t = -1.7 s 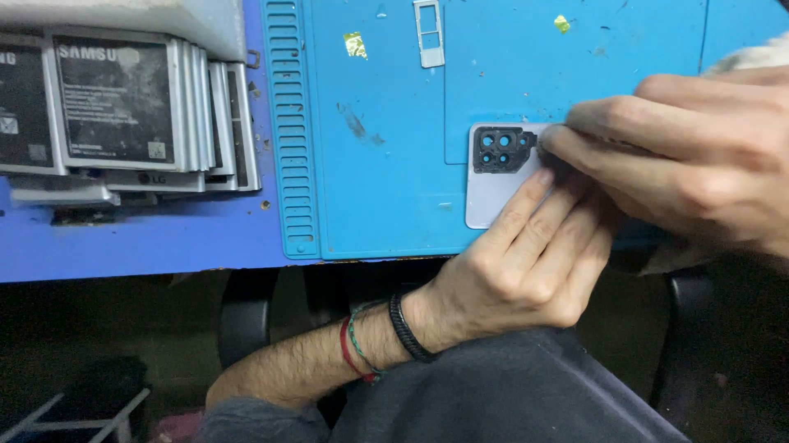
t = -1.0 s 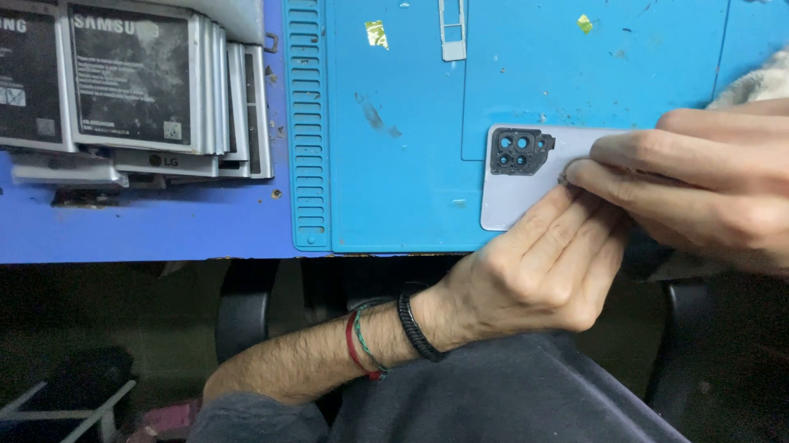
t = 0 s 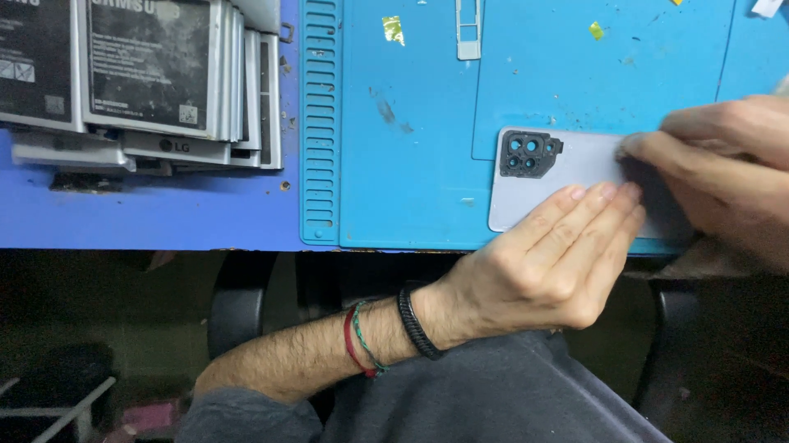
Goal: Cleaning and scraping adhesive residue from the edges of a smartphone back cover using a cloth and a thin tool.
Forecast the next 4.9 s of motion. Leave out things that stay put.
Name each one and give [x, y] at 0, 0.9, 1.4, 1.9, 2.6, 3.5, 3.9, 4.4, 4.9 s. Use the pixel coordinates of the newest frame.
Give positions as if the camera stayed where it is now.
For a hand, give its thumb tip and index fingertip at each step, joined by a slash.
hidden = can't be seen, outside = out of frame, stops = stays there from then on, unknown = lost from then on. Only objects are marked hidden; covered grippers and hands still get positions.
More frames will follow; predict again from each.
smartphone back cover: [602, 187] [606, 176] [592, 181] [640, 275] [572, 263] [567, 260] stops
stained off-white cloth: [715, 261] hidden hidden [756, 298] [735, 273] [723, 273] [724, 272] [690, 263] [727, 268]
left hand: [626, 249]/[640, 213] [690, 259]/[772, 145] [665, 264]/outside [739, 391]/[764, 386] [595, 278]/[563, 295] [581, 249]/[566, 270] [572, 246]/[557, 273] [577, 247]/[557, 279] [590, 249]/[575, 267]

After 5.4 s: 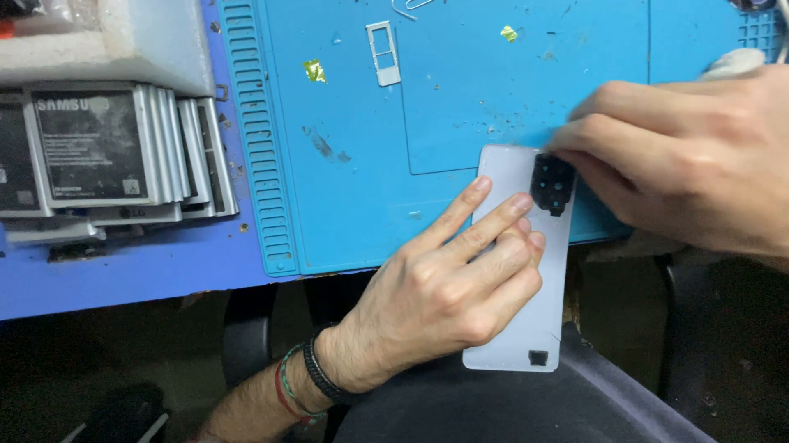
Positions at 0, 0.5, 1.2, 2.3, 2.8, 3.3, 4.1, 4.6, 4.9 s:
stained off-white cloth: [737, 64] [736, 69] [747, 68] [703, 220] [687, 237] [736, 67] [743, 75] [759, 61] [755, 61]
right hand: [560, 133]/[553, 134] [579, 136]/[566, 138] [545, 129]/[554, 140] [644, 112]/[642, 113] [580, 146]/[581, 145] [553, 133]/[559, 135] [542, 137]/[547, 131] [566, 126]/[575, 132] [543, 132]/[574, 136]

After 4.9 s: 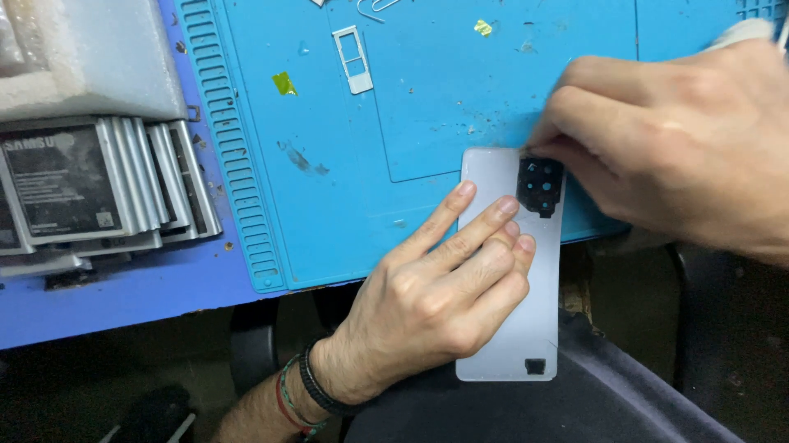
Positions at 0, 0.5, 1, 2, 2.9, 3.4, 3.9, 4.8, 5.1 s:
stained off-white cloth: [746, 34] [746, 41] [725, 50] [738, 42] [748, 52] [732, 55] [741, 47] [742, 59] [741, 56]
right hand: [525, 126]/[558, 127] [556, 124]/[570, 133] [537, 130]/[540, 132] [550, 127]/[559, 128] [560, 127]/[567, 129] [523, 134]/[536, 131] [524, 121]/[562, 132] [523, 131]/[539, 128] [535, 130]/[542, 131]

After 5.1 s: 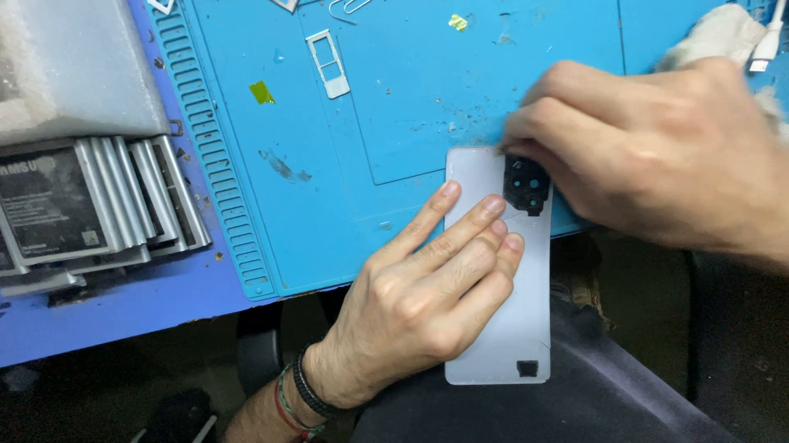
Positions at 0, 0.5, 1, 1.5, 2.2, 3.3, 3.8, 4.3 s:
stained off-white cloth: [721, 39] [701, 33] [686, 41] [683, 29] [753, 30] [753, 124] [744, 154] [782, 173]
right hand: [516, 125]/[524, 126] [510, 132]/[525, 122] [475, 134]/[479, 126] [528, 136]/[530, 132] [565, 126]/[571, 121] [688, 153]/[677, 151] [634, 130]/[644, 89] [601, 162]/[574, 122]

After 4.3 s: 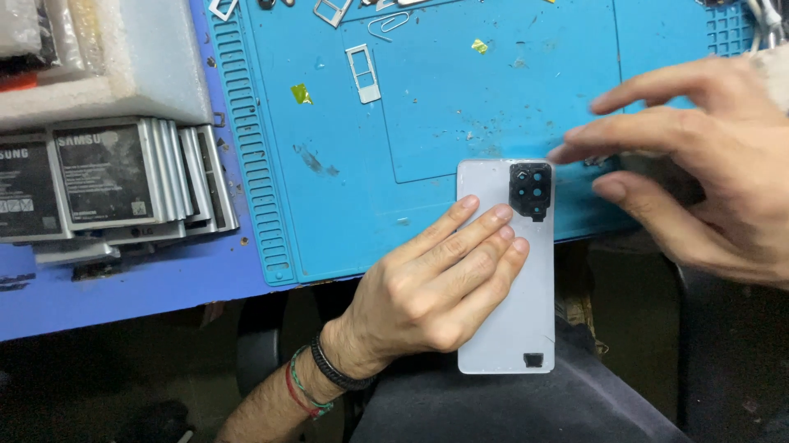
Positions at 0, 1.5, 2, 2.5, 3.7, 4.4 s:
smartphone back cover: [507, 266] [532, 270] [484, 255] [478, 248] [475, 234] [477, 231]
black tweezers: hidden hidden hidden [719, 37] [576, 165] [613, 117]
left hand: [511, 249]/[520, 250] [526, 279]/[537, 241] [479, 254]/[490, 241] [482, 238]/[481, 247] [481, 225]/[480, 238] [483, 223]/[481, 237]
right hand: [600, 170]/[577, 133] outside unknown

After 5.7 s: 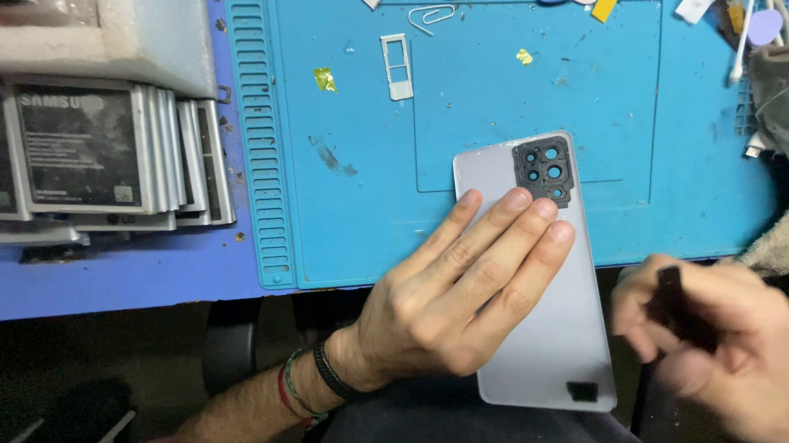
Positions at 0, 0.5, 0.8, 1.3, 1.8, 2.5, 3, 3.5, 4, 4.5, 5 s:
smartphone back cover: [533, 268] [637, 217] [671, 200] [597, 276] [563, 289] [537, 305] [553, 281] [541, 277] [532, 266] [527, 264] [528, 271]
black tweezers: [681, 314] [680, 335] [680, 342] [746, 314] [674, 336] [594, 354] [614, 354] [690, 175] [650, 177] [642, 183] [647, 186]
left hand: [539, 268]/[568, 236] [533, 269]/[533, 269] [534, 263]/[531, 268] [532, 279]/[571, 266] [547, 300]/[559, 278] [535, 283]/[535, 283] [575, 263]/[586, 248] [543, 265]/[548, 254] [533, 256]/[533, 257] [529, 248]/[529, 251] [526, 253]/[528, 251]

